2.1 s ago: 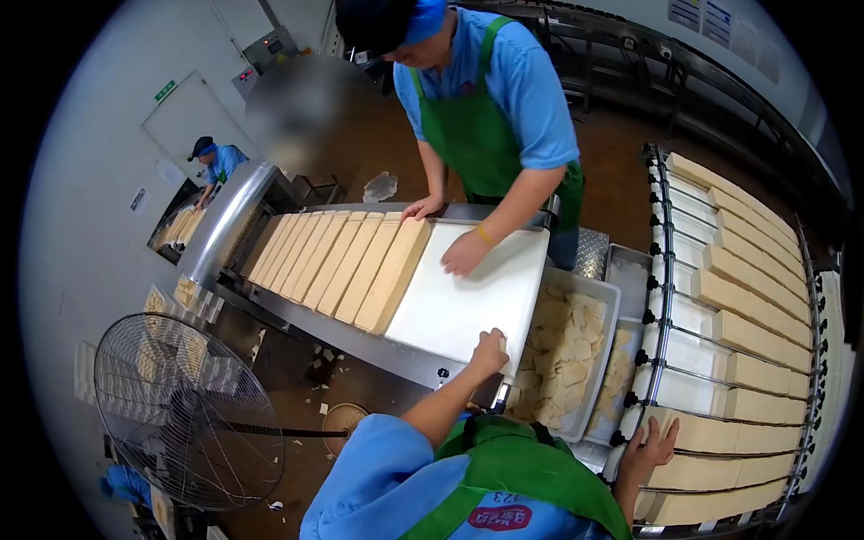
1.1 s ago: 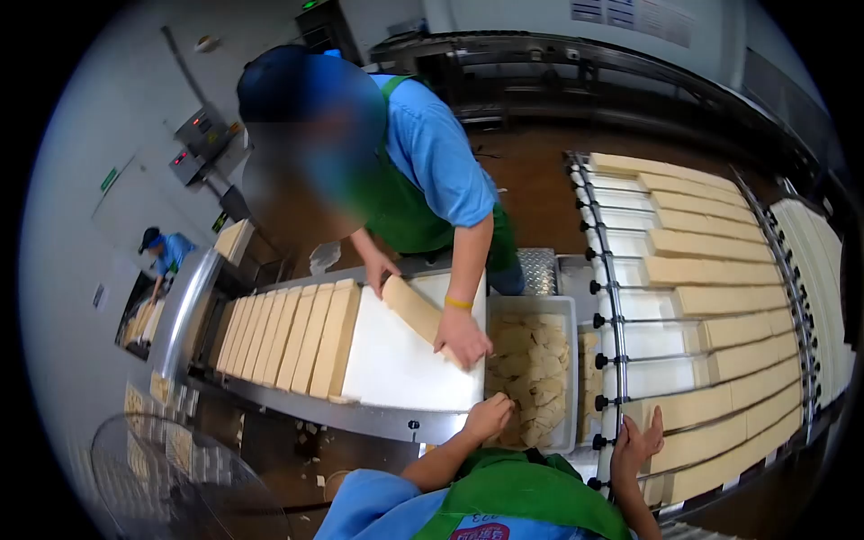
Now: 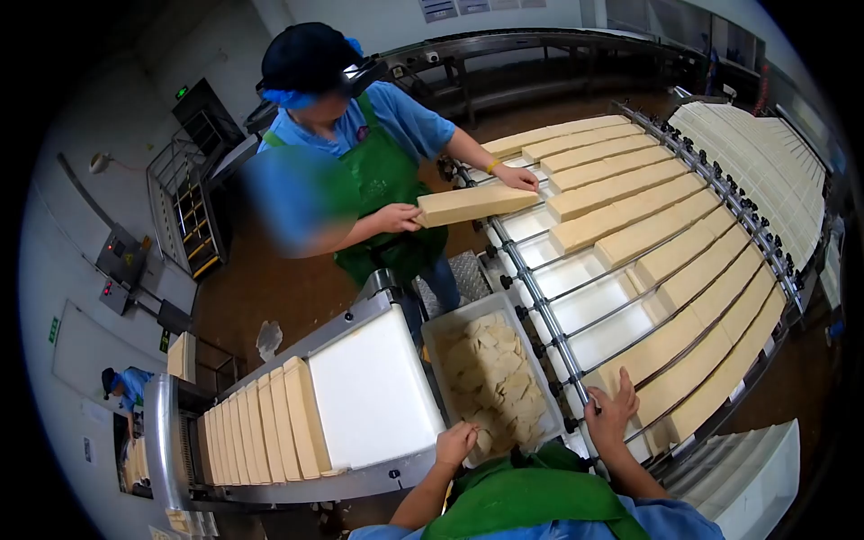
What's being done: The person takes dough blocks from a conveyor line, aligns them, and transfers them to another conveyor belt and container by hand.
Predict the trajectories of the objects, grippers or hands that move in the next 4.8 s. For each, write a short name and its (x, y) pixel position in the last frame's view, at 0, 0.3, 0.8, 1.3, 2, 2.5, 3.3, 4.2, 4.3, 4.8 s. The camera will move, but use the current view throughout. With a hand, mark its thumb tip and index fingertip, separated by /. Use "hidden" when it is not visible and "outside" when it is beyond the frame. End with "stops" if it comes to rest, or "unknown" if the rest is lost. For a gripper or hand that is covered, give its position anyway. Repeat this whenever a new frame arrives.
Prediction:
long beige dough block: (283, 424) (283, 424) (283, 424) (283, 424) (283, 424) (283, 424) (283, 424) (283, 424) (271, 408) (294, 399)
left hand: (474, 431)/(475, 428) (473, 430)/(475, 428) (475, 429)/(476, 427) (475, 428)/(476, 427) (477, 429)/(477, 425) (476, 429)/(477, 425) (419, 449)/(419, 439) (337, 455)/(307, 452) (340, 457)/(310, 454) (344, 455)/(320, 449)
right hand: (593, 404)/(593, 392) (598, 402)/(594, 392) (598, 403)/(596, 389) (599, 403)/(597, 387) (604, 400)/(601, 380) (606, 396)/(600, 381) (525, 412)/(520, 395) (326, 402)/(325, 378) (308, 390)/(307, 367) (315, 370)/(326, 348)

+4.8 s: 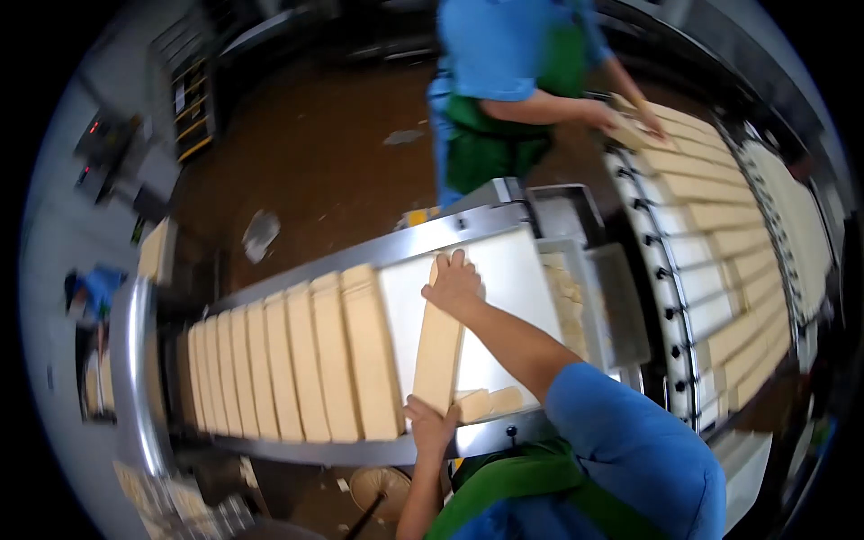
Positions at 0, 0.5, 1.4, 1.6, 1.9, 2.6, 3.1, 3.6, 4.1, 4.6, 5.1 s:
long beige dough block: (439, 337) (637, 309) (732, 311) (739, 309) (721, 313) (739, 305) stops
long beige dough block: (371, 354) (371, 354) (371, 354) (371, 354) (371, 354) (371, 354) (423, 341) (538, 322) (695, 283) (711, 281) (706, 281)
small dough scrap: hidden hidden (700, 327) (706, 324) (682, 327) hidden hidden hidden hidden hidden hidden
left hand: (455, 407)/(410, 397) (565, 360)/(547, 327) (704, 342)/(705, 308) (702, 329)/(711, 306) (674, 340)/(674, 310) (453, 414)/(411, 415) (464, 409)/(413, 405) (516, 379)/(489, 362) (676, 308)/(682, 271) (692, 300)/(695, 270) (663, 307)/(658, 280)
right hand: (427, 288)/(444, 260) (641, 282)/(665, 274) (735, 296)/(737, 298) (730, 297)/(740, 294) (713, 299)/(729, 292) (494, 324)/(491, 292) (387, 296)/(396, 261) (561, 275)/(592, 258) (719, 272)/(720, 279) (731, 265)/(733, 269) (720, 263)/(733, 263)

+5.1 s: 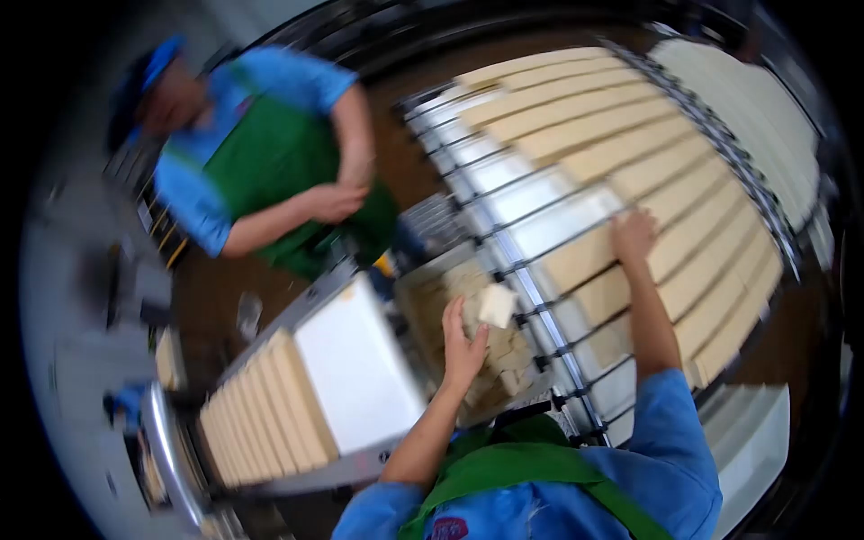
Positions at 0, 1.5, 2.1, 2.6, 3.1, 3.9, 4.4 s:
long beige dough block: (589, 254) (617, 237) stops
long beige dough block: (304, 398) (344, 380) (439, 313) (522, 233) (555, 219) (560, 219) (593, 209)
long beige dough block: (282, 409) (282, 409) (282, 409) (282, 409) (282, 409) (282, 409) (324, 388)
left hand: (481, 326)/(460, 299) (352, 443)/(324, 429) (408, 373)/(374, 347) (474, 274)/(457, 235) (505, 258)/(496, 222) (411, 363)/(397, 348) (352, 448)/(322, 453)
right hand: (613, 218)/(640, 208) (323, 341)/(336, 308) (472, 260)/(509, 234) (578, 200)/(596, 203) (604, 190)/(621, 187) (556, 216)/(575, 196) (377, 360)/(371, 336)

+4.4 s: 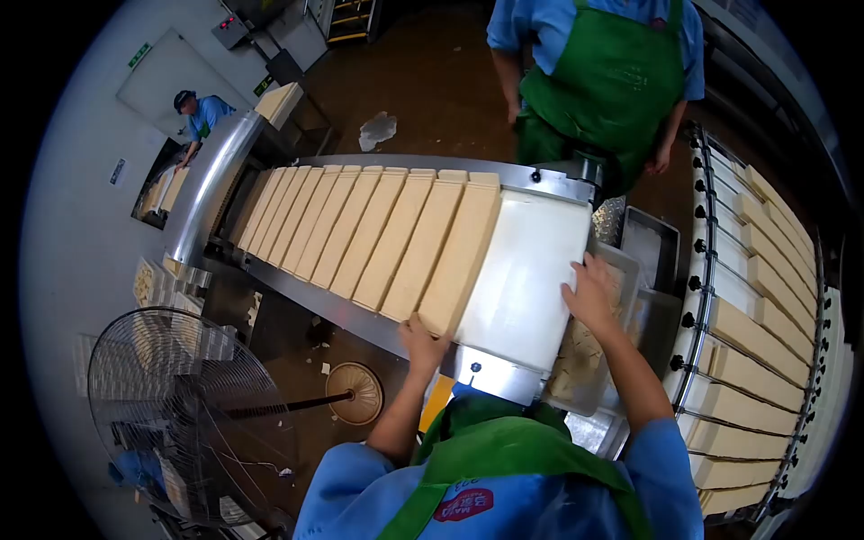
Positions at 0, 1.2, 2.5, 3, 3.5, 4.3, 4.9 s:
long beige dough block: (460, 256) (568, 301) (675, 514) (689, 522) (704, 518) (701, 509) (701, 509)
long beige dough block: (393, 240) (393, 240) (393, 240) (393, 240) (393, 240) (393, 240) (458, 256)
small dough scrap: hidden hidden (627, 511) (644, 455) hidden hidden hidden
left hand: (446, 333)/(410, 312) (512, 336)/(504, 297) (621, 503)/(629, 515) (639, 453)/(649, 451) (584, 384)/(596, 367) (465, 334)/(466, 328) (444, 327)/(415, 302)
right hand: (564, 288)/(575, 265) (615, 277)/(649, 285) (704, 505)/(712, 509) (635, 510)/(638, 506) (640, 504)/(643, 499) (569, 381)/(574, 379) (451, 257)/(465, 231)

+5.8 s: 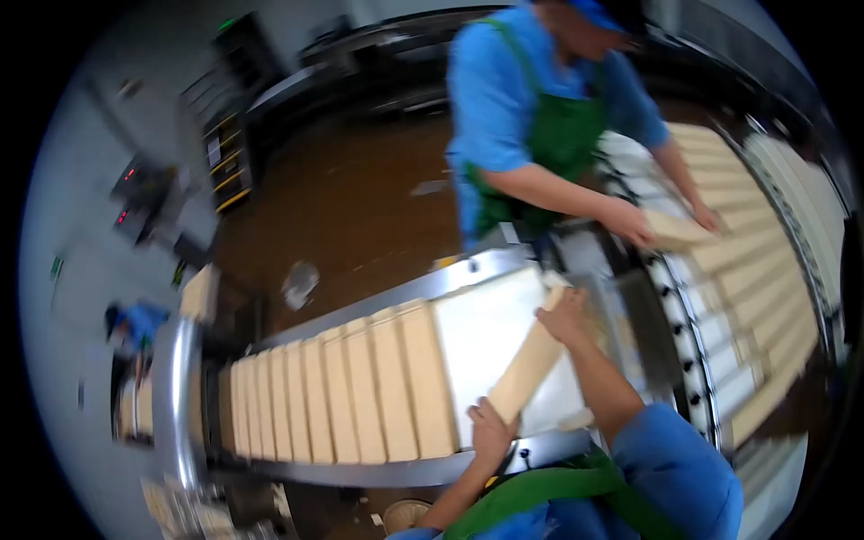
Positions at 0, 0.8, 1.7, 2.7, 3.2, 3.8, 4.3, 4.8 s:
long beige dough block: (531, 362) (734, 401) (773, 380) (768, 372) (769, 364) (757, 373) stops
long beige dough block: (394, 386) (394, 386) (394, 386) (394, 386) (394, 386) (394, 386) (450, 370) (464, 371)
small dough scrap: hidden (693, 431) (706, 412) hidden hidden hidden hidden hidden
left hand: (518, 416)/(484, 401) (680, 441)/(702, 439) (699, 415)/(711, 410) (611, 422)/(610, 419) (612, 419)/(612, 415) (565, 430)/(572, 421) (484, 445)/(444, 440) (494, 438)/(456, 432)
right hand: (538, 312)/(568, 289) (757, 366)/(754, 370) (725, 417)/(729, 407) (715, 403)/(727, 385) (717, 398)/(737, 379) (719, 396)/(741, 381) (606, 369)/(616, 343) (437, 323)/(442, 295)

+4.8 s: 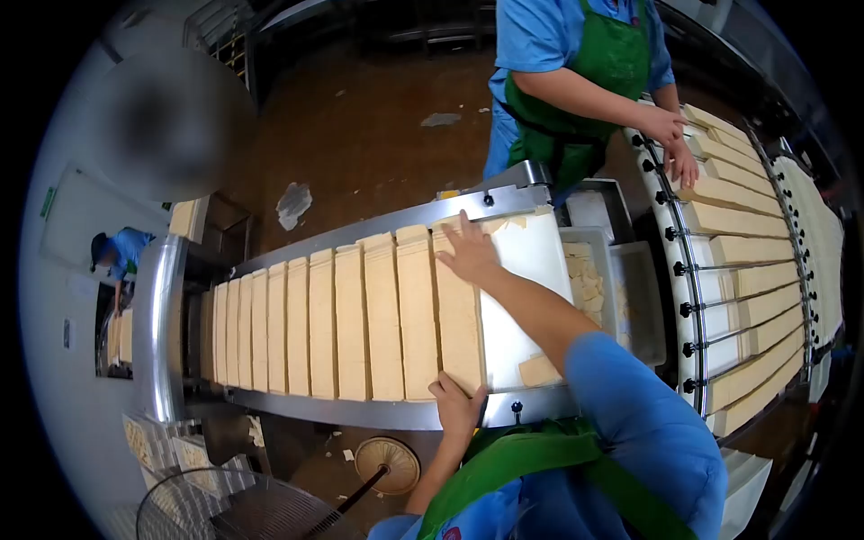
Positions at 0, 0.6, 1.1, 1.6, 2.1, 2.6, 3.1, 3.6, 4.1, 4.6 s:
long beige dough block: (459, 310) (522, 299) (683, 332) (734, 366) (743, 360) (758, 359) (754, 362) stops
small dough scrap: hidden hidden hidden (706, 385) (714, 376) (700, 350) hidden hidden hidden hidden
left hand: (485, 388)/(446, 376) (507, 381)/(470, 352) (612, 369)/(614, 329) (700, 401)/(719, 367) (712, 387)/(727, 357) (692, 360)/(706, 332) (597, 376)/(600, 369) (588, 377)/(591, 369) stops
right hand: (440, 254)/(449, 225) (513, 249)/(541, 224) (711, 313)/(724, 317) (748, 336)/(745, 343) (753, 340)/(758, 342) (712, 377)/(724, 364) (706, 373)/(711, 370) stops

